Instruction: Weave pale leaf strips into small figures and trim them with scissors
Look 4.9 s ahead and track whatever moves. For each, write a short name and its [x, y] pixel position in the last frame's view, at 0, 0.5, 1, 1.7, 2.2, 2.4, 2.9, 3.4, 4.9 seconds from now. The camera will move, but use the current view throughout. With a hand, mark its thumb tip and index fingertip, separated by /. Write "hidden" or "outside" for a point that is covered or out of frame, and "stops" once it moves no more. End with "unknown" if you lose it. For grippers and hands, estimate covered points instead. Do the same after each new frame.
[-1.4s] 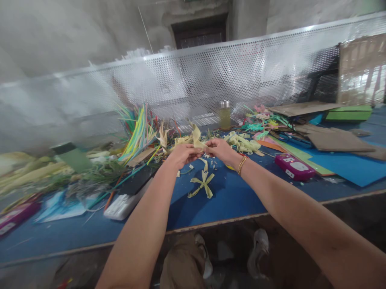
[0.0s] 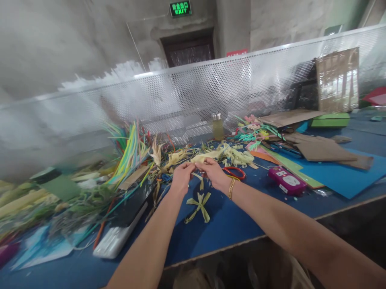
scissors with yellow and red handles: [232, 173] [232, 173] [232, 173] [219, 180] [208, 180] [202, 178] [200, 177] [199, 177] [208, 178]
broad pale leaf piece: [203, 158] [203, 159] [197, 159] [192, 153] [187, 150] [190, 152] [192, 152] [193, 153] [195, 154]
left hand: [198, 165]/[195, 168] [199, 167]/[195, 169] [193, 166]/[189, 168] [190, 161]/[187, 163] [187, 159]/[184, 160] [189, 159]/[186, 161] [190, 160]/[187, 163] [191, 160]/[188, 164] [193, 161]/[190, 164]
right hand: [195, 165]/[200, 165] [212, 148]/[216, 152] [231, 143]/[234, 147] [228, 186]/[224, 174] [213, 185]/[213, 176] [207, 181]/[208, 176] stops

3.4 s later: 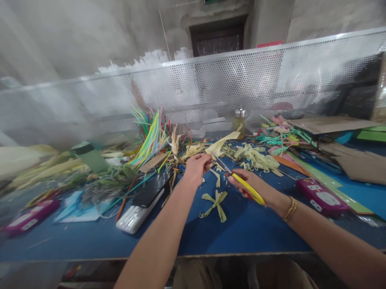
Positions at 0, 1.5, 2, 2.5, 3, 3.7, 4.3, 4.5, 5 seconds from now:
scissors with yellow and red handles: [236, 177] [238, 179] [238, 179] [238, 178] [242, 173] [275, 176] stops
star-shaped woven leaf figure: [216, 203] [216, 203] [216, 203] [216, 203] [216, 203] [216, 203] [216, 203] [216, 203] [219, 183]
broad pale leaf piece: [216, 149] [218, 149] [220, 150] [220, 152] [215, 160] [217, 156] [219, 161] [221, 164] [204, 154]
left hand: [213, 156]/[209, 159] [215, 157]/[212, 159] [216, 158]/[213, 160] [217, 159]/[215, 161] [218, 160]/[214, 162] [220, 157]/[216, 160] [224, 160]/[219, 163] [215, 154]/[214, 159] [209, 154]/[209, 160]
right hand: [227, 181]/[227, 179] [227, 182]/[227, 178] [227, 183]/[227, 179] [228, 181]/[227, 178] [233, 176]/[235, 173] [228, 169]/[229, 164] [223, 165]/[225, 169] [225, 169]/[226, 172] [224, 179]/[224, 182]

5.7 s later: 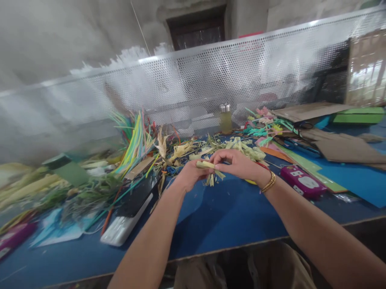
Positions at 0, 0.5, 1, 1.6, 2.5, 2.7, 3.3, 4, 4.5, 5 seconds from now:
left hand: [217, 171]/[212, 165] [214, 166]/[209, 160] [216, 167]/[212, 162] [217, 164]/[212, 165] [219, 169]/[212, 159] [211, 164]/[209, 157] [220, 169]/[217, 169] [221, 170]/[214, 174] [220, 167]/[214, 171] [216, 165]/[211, 168]
right hand: [216, 167]/[218, 169] [218, 158]/[218, 161] [219, 161]/[219, 163] [217, 162]/[220, 164] [215, 161]/[225, 164] [216, 161]/[225, 164] [216, 164]/[226, 168] [218, 161]/[219, 161] [218, 157]/[221, 157] [215, 159]/[217, 160]

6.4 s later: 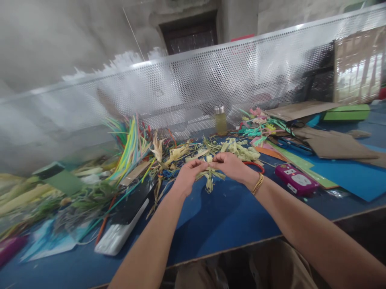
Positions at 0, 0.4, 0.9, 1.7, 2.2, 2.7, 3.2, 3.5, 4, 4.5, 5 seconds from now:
star-shaped woven leaf figure: [209, 173] [209, 173] [209, 174] [210, 173] [208, 174] [202, 166] [199, 163] [184, 159] [179, 153] [173, 155] [176, 156]
left hand: [211, 165]/[206, 166] [211, 167]/[206, 169] [211, 169]/[206, 171] [213, 170]/[207, 172] [211, 172]/[205, 173] [200, 164]/[195, 165] [194, 163]/[192, 162] [182, 157]/[181, 156] [177, 151]/[173, 151] [171, 153]/[167, 156] [173, 154]/[170, 157]
right hand: [210, 165]/[216, 169] [210, 164]/[216, 168] [209, 166]/[217, 170] [209, 165]/[214, 168] [208, 167]/[213, 170] [208, 157]/[208, 166] [202, 172]/[205, 176] [210, 156]/[212, 161] [231, 143]/[230, 145] [221, 145]/[221, 146] [216, 124]/[217, 128]

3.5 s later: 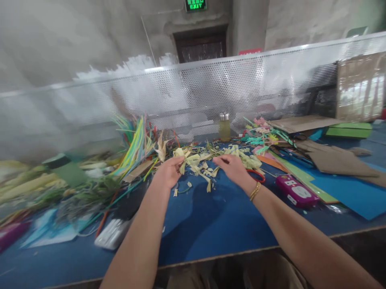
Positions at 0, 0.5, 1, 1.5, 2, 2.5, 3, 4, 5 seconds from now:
star-shaped woven leaf figure: [189, 161] [184, 156] [179, 156] [182, 158] [192, 166] [199, 171] [200, 168] [203, 174] [204, 177]
thin leaf strip: hidden hidden hidden [221, 139] [204, 149] [201, 151] [210, 150] [207, 166] [202, 168]
left hand: [187, 159]/[185, 158] [183, 153]/[179, 153] [177, 155]/[173, 157] [179, 155]/[175, 159] [188, 164]/[185, 166] [194, 168]/[191, 168] [194, 165]/[190, 166] [204, 173]/[197, 171] [207, 174]/[201, 171]
right hand: [214, 160]/[215, 166] [234, 150]/[233, 152] [224, 151]/[224, 151] [221, 130]/[221, 134] [209, 146]/[204, 145] [202, 152]/[202, 152] [214, 151]/[215, 153] [208, 166]/[210, 171] [207, 169]/[206, 170]

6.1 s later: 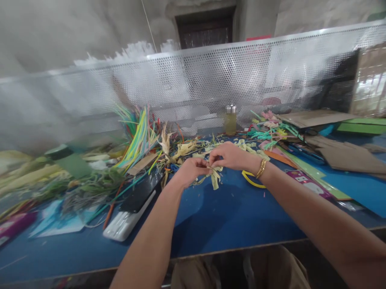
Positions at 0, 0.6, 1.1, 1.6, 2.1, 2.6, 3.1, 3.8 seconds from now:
star-shaped woven leaf figure: [212, 173] [210, 176] [212, 173] [213, 165] [212, 163] [215, 166] stops
left hand: [215, 172]/[211, 171] [210, 176]/[211, 174] [212, 174]/[209, 172] [215, 165]/[208, 164] [211, 158]/[204, 157] [216, 160]/[210, 157] [216, 161]/[212, 161] [216, 163]/[210, 163]
right hand: [213, 166]/[212, 167] [217, 170]/[210, 171] [212, 165]/[210, 164] [211, 158]/[213, 154] [215, 157]/[215, 160] [217, 160]/[219, 164] [216, 163]/[220, 167] [214, 158]/[223, 163]

